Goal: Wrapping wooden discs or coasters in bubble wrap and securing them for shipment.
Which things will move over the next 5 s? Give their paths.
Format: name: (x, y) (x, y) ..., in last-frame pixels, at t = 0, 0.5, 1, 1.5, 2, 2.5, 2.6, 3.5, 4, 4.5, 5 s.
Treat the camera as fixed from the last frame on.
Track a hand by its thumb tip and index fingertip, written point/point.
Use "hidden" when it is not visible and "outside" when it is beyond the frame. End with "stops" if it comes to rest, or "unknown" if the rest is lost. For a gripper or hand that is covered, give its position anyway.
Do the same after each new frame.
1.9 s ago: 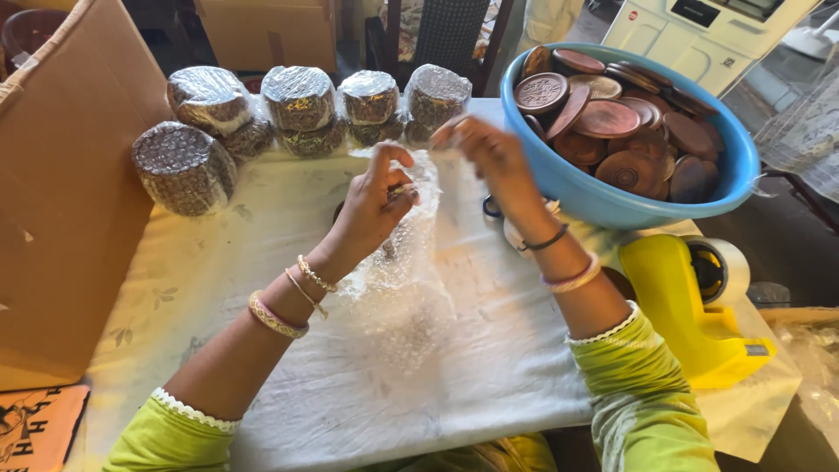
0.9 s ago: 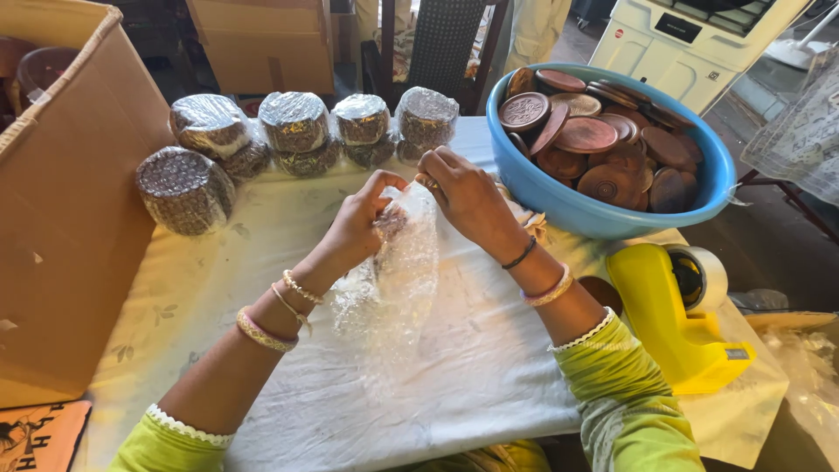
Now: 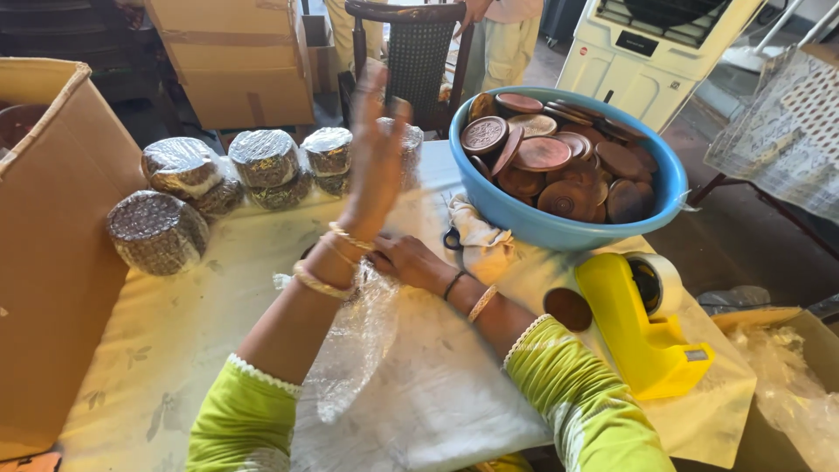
clear bubble wrap sheet: (357, 328) (376, 315) (344, 313) (306, 297) (346, 327) (358, 288) (358, 285) (360, 282) (357, 275) (373, 256) (375, 269)
left hand: (401, 105)/(383, 69) (334, 100)/(268, 80) (118, 203)/(26, 187) (506, 99)/(506, 58) (448, 180)/(442, 175) (383, 236)/(376, 221) (377, 237)/(375, 221) (377, 234)/(378, 217) (373, 221)/(373, 211) (379, 213)/(371, 200) (390, 223)/(387, 212)
right hand: (371, 259)/(373, 251) (377, 265)/(381, 258) (371, 267)/(378, 260) (378, 269)/(374, 253) (378, 248)/(374, 244) (397, 212)/(405, 223) (397, 208)/(408, 224) (404, 207)/(408, 208) (403, 211)/(405, 199) (429, 184)/(422, 178) (406, 201)/(412, 186)

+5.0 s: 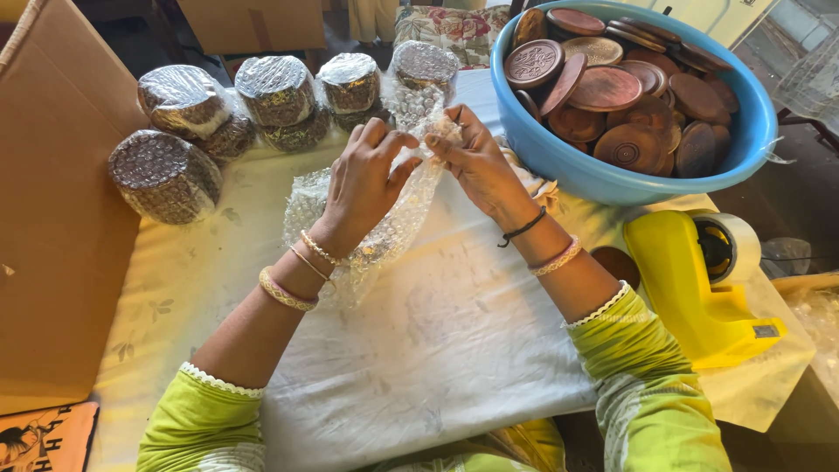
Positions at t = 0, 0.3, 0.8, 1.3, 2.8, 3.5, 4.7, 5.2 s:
clear bubble wrap sheet: (397, 210) (401, 213) (394, 211) (392, 208) (417, 216) (370, 244) (376, 213) (353, 200)
left hand: (416, 159)/(413, 146) (417, 163)/(417, 155) (407, 154)/(402, 152) (405, 152)/(401, 145) (405, 165)/(399, 136) (404, 165)/(394, 146) (384, 160)/(389, 143) (364, 158)/(371, 153)
right hand: (436, 135)/(443, 117) (441, 131)/(450, 119) (424, 160)/(434, 132) (418, 163)/(420, 142) (462, 171)/(458, 153) (397, 145)/(409, 145) (617, 137)/(632, 119) outside

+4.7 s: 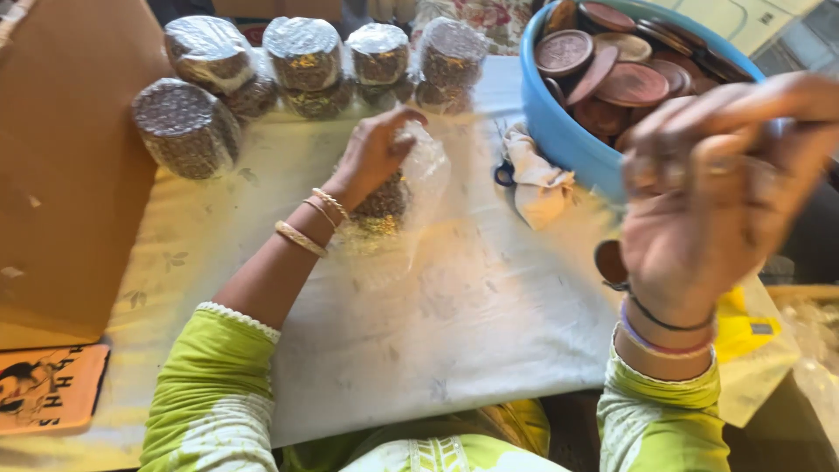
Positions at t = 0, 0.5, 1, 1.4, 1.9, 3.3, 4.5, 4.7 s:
clear bubble wrap sheet: (397, 197) (375, 181) (366, 168) (355, 172) (357, 175) (366, 173) (366, 159) (373, 152)
left hand: (410, 144)/(417, 126) (390, 140)/(398, 135) (376, 121)/(387, 106) (365, 111)/(372, 94) (377, 120)/(382, 101) (378, 137)/(410, 98) (314, 104)/(314, 86) (307, 95)/(303, 74)
right hand: (699, 141)/(713, 124) outside (780, 317)/(781, 305) (802, 323)/(789, 320) outside outside (444, 134)/(452, 124) (461, 148)/(467, 139)

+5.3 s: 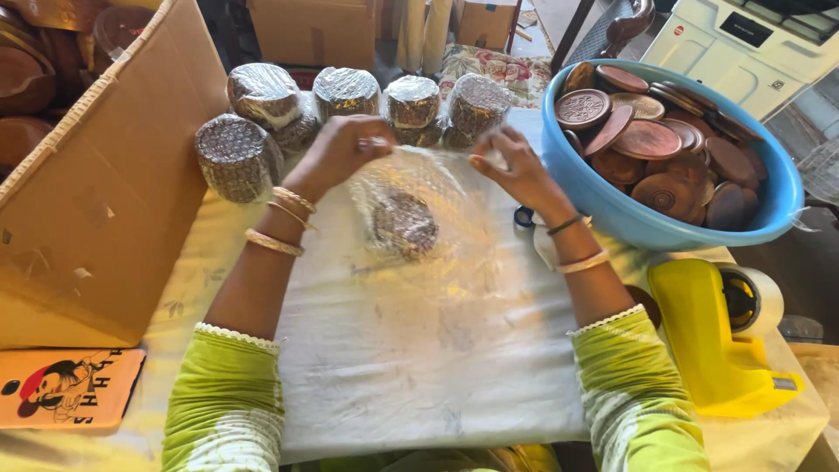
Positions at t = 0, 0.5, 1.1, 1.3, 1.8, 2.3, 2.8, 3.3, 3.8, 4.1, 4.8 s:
clear bubble wrap sheet: (426, 210) (460, 196) (404, 223) (415, 226) (413, 234) (417, 240) (428, 233) (423, 222) (381, 214) (398, 199) (436, 249)
round wooden coaster set: (404, 226) (404, 226) (404, 226) (404, 226) (404, 226) (404, 226) (404, 226) (404, 226) (414, 234) (470, 195) (432, 177)
left hand: (396, 152)/(395, 144) (426, 206)/(431, 152) (366, 212)/(364, 189) (442, 240)/(445, 194) (411, 209)/(402, 173) (330, 158)/(337, 147) (434, 225)/(421, 185) (383, 192)/(382, 185) (397, 211)/(398, 194) (415, 231)/(427, 203) (428, 258)/(432, 230)
right hand: (463, 170)/(473, 162) (477, 133)/(481, 151) (436, 152)/(439, 155) (448, 155)/(442, 149) (475, 170)/(475, 158) (490, 161)/(486, 143) (491, 151)/(480, 142) (453, 192)/(446, 178) (414, 215)/(403, 188) (470, 181)/(458, 169) (445, 160)/(442, 144)

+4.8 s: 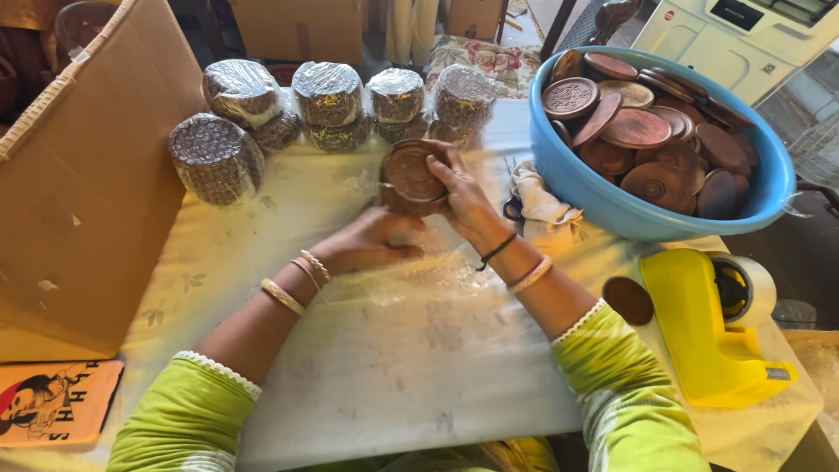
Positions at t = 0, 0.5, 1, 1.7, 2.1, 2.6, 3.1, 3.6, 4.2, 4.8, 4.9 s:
clear bubble wrap sheet: (426, 249) (411, 237) (398, 238) (430, 227) (428, 231) (424, 231) (419, 233) (426, 226) (415, 230) (420, 221) (421, 222)
round wooden coaster set: (417, 178) (432, 174) (408, 213) (420, 215) (421, 213) (413, 214) (408, 219) (423, 220) stops
left hand: (418, 259)/(421, 230) (390, 253)/(392, 199) (389, 253)/(390, 195) (411, 239)/(409, 185) (413, 239)/(408, 187) (408, 241)/(419, 195) (377, 197)/(379, 185) (400, 178)/(409, 177) (366, 251)/(389, 199) (404, 196)/(407, 191) (404, 195)/(408, 193)
right hand: (433, 159)/(430, 142) (437, 178)/(422, 159) (427, 239)/(405, 212) (476, 184)/(486, 168) (430, 189)/(427, 172) (442, 177)/(434, 178) (413, 229)/(397, 197) (416, 230)/(413, 208) (410, 240)/(386, 209) (427, 232)/(408, 173) (434, 226)/(418, 162)

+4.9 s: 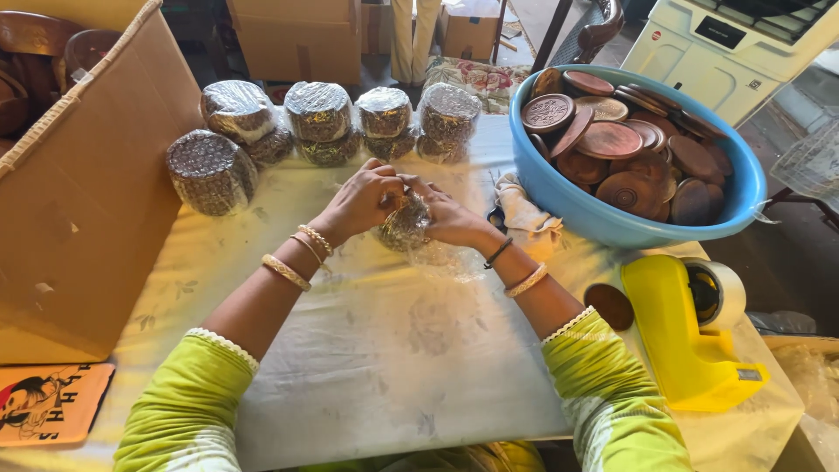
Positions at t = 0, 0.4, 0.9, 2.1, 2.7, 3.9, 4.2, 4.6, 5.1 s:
left hand: (394, 203)/(397, 201) (399, 211)/(400, 193) (389, 179)/(381, 173) (422, 234)/(425, 217) (423, 240)/(431, 223) (405, 242)/(414, 232) (403, 239)/(409, 226) (406, 247)/(405, 224) (404, 254)/(409, 218)
right hand: (424, 233)/(408, 172) (412, 211)/(410, 179) (415, 216)/(415, 194) (457, 252)/(442, 230) (454, 240)/(441, 233) (424, 251)/(427, 225) (419, 263)/(416, 243) (416, 229)/(425, 217) (410, 221)/(412, 209)

